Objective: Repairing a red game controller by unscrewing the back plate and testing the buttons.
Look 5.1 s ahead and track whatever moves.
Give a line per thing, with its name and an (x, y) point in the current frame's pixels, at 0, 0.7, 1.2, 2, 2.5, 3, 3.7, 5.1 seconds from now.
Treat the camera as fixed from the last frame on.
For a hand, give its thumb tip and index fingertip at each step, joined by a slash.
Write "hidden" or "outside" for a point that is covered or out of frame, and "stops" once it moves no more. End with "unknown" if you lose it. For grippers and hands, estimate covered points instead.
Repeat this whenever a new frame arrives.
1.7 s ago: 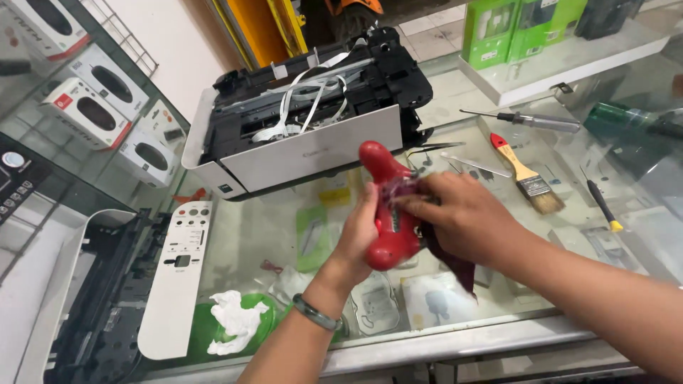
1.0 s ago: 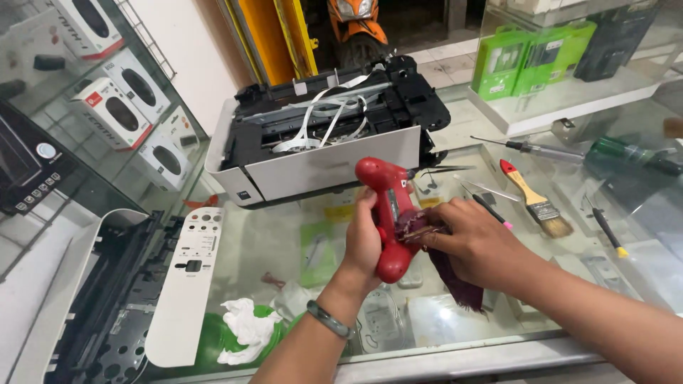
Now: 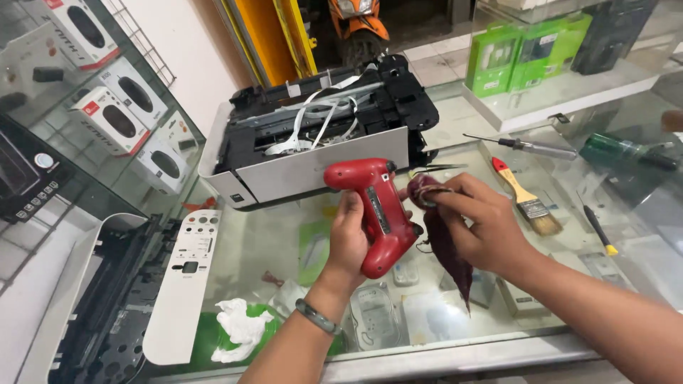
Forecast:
red game controller: (380, 213) (393, 226) (394, 224) (374, 226) (383, 230) (387, 231) (396, 241) (385, 249)
maroon cleaning cloth: (443, 235) (439, 251) (446, 231) (528, 166) (528, 166) (528, 166) (528, 166) (521, 152)
small black screwdriver with pink cap: (482, 215) (482, 215) (476, 208) (470, 201) (453, 173) (428, 206) (430, 216) (484, 205)
left hand: (354, 191)/(367, 177) (377, 195)/(392, 183) (373, 202)/(386, 198) (364, 203)/(372, 184) (381, 208)/(375, 171) (383, 203)/(383, 184) (407, 219)/(396, 184) (392, 210)/(398, 225)
right hand: (440, 203)/(426, 202) (436, 219)/(421, 217) (438, 204)/(435, 200) (467, 207)/(483, 205) (464, 182)/(464, 172) (439, 212)/(436, 206) (445, 215)/(443, 219) (513, 152)/(528, 156)

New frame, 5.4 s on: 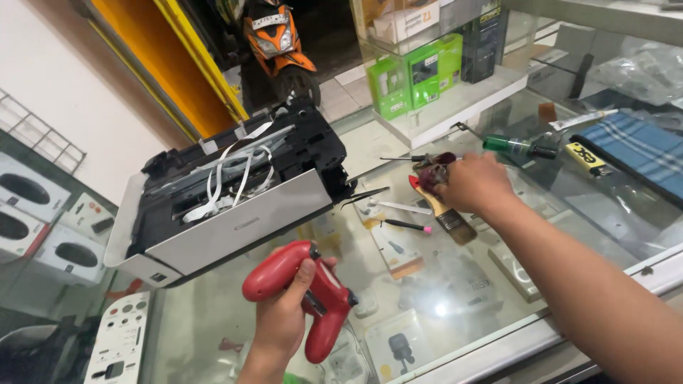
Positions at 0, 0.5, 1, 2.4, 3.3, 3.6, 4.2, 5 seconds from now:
red game controller: (311, 295) (307, 295) (305, 300) (305, 309) (306, 310) (305, 307) (308, 312) (307, 317)
maroon cleaning cloth: (434, 173) (370, 267) (355, 280) (351, 299) (364, 267) (361, 292) (363, 296) (375, 288)
left hand: (311, 260)/(309, 253) (288, 261)/(306, 245) (279, 281)/(304, 251) (303, 314)/(314, 259) (309, 317)/(294, 260) (310, 315)/(297, 256) (320, 324)/(309, 263) (341, 319)/(318, 285)
right hand: (437, 186)/(456, 177) (364, 249)/(359, 236) (357, 263)/(353, 250) (333, 339)/(337, 290) (337, 293)/(345, 261) (338, 328)/(334, 283) (340, 328)/(336, 287) (339, 317)/(338, 283)

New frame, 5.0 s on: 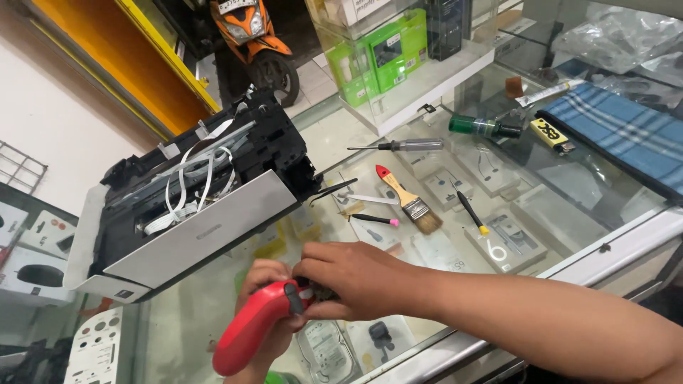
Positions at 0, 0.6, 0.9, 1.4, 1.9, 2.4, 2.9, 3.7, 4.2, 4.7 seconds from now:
red game controller: (271, 318) (271, 318) (284, 324) (309, 288) (298, 280) (309, 261) (309, 267) (308, 271) (301, 275) (305, 264)
maroon cleaning cloth: (319, 291) (348, 238) (354, 241) (363, 234) stops
left hand: (305, 318)/(282, 285) (297, 325)/(273, 287) (314, 332)/(284, 289) (322, 294)/(325, 288) (241, 320)/(252, 228) (293, 272)/(275, 244) (295, 283)/(276, 254) (278, 285)/(280, 257) (271, 285)/(274, 257) (267, 276)/(270, 242)
right hand: (305, 315)/(302, 280) (346, 223)/(333, 219) (348, 230)/(350, 219) (320, 256)/(301, 254) (324, 294)/(296, 232) (324, 264)/(309, 217) (323, 269)/(308, 220) (323, 251)/(309, 227) (323, 261)/(304, 226) (331, 248)/(306, 216)

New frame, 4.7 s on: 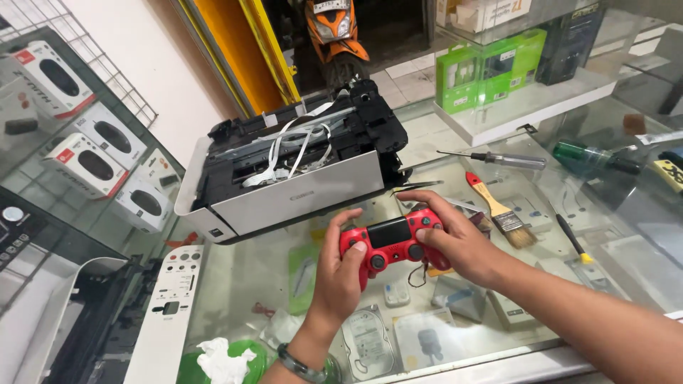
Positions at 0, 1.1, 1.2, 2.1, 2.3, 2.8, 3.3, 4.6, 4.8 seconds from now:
red game controller: (392, 242) (396, 259) (397, 259) (390, 238) (391, 238) (394, 243) (396, 249) (396, 251) (373, 234)
left hand: (358, 243)/(362, 215) (330, 278)/(337, 227) (331, 280)/(346, 237) (329, 240)/(347, 219) (329, 239)/(345, 226) (334, 241)/(353, 229) (332, 246)/(353, 235) (318, 262)/(353, 236) (302, 246)/(320, 221)
right hand: (421, 233)/(398, 199) (468, 231)/(432, 221) (472, 237)/(432, 208) (437, 209)/(434, 166) (439, 207)/(429, 174) (438, 212)/(418, 202) (449, 216)/(417, 214) (439, 223)/(430, 173) (430, 207)/(410, 194)

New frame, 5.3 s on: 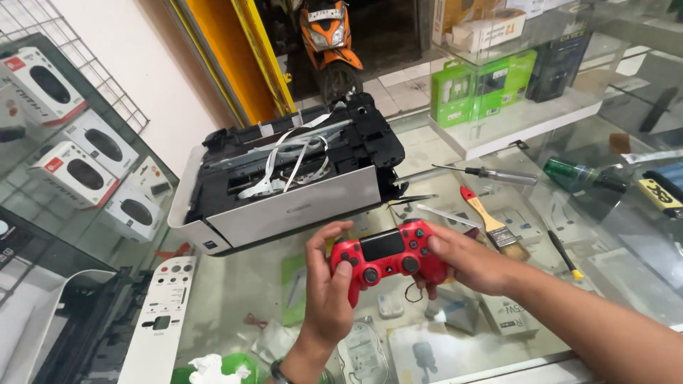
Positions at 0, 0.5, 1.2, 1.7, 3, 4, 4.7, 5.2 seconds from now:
red game controller: (385, 255) (392, 252) (395, 246) (393, 253) (393, 261) (390, 263) (392, 275) (394, 279)
left hand: (343, 263)/(342, 233) (355, 250)/(347, 226) (371, 256)/(357, 239) (380, 260)/(357, 243) (373, 270)/(358, 248) (366, 270)/(356, 251) (363, 286)/(353, 261) (364, 293)/(356, 267)
right hand: (430, 243)/(397, 244) (410, 236)/(409, 251) (409, 245)/(416, 243) (405, 253)/(417, 248) (416, 256)/(405, 252) (414, 264)/(406, 258) (419, 282)/(412, 274) (416, 303)/(402, 254)

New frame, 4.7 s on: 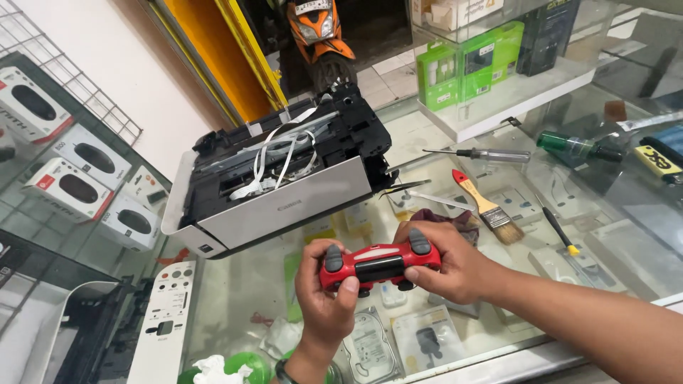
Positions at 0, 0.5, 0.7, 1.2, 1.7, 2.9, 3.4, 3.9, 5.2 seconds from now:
red game controller: (379, 265) (381, 269) (382, 272) (387, 305) (393, 259) (389, 256) (390, 259) (388, 254) (387, 251)
left hand: (350, 278)/(341, 254) (351, 284)/(343, 259) (352, 288)/(343, 261) (331, 334)/(340, 284) (341, 288)/(354, 240) (317, 261)/(356, 233) (315, 261)/(352, 242) (319, 262)/(356, 235) (320, 266)/(337, 231)
right hand: (403, 270)/(399, 262) (403, 291)/(390, 242) (408, 294)/(389, 243) (421, 340)/(388, 262) (424, 205)/(403, 194) (431, 208)/(395, 210) (430, 212)/(400, 222) (435, 206)/(397, 216) (444, 203)/(409, 200)

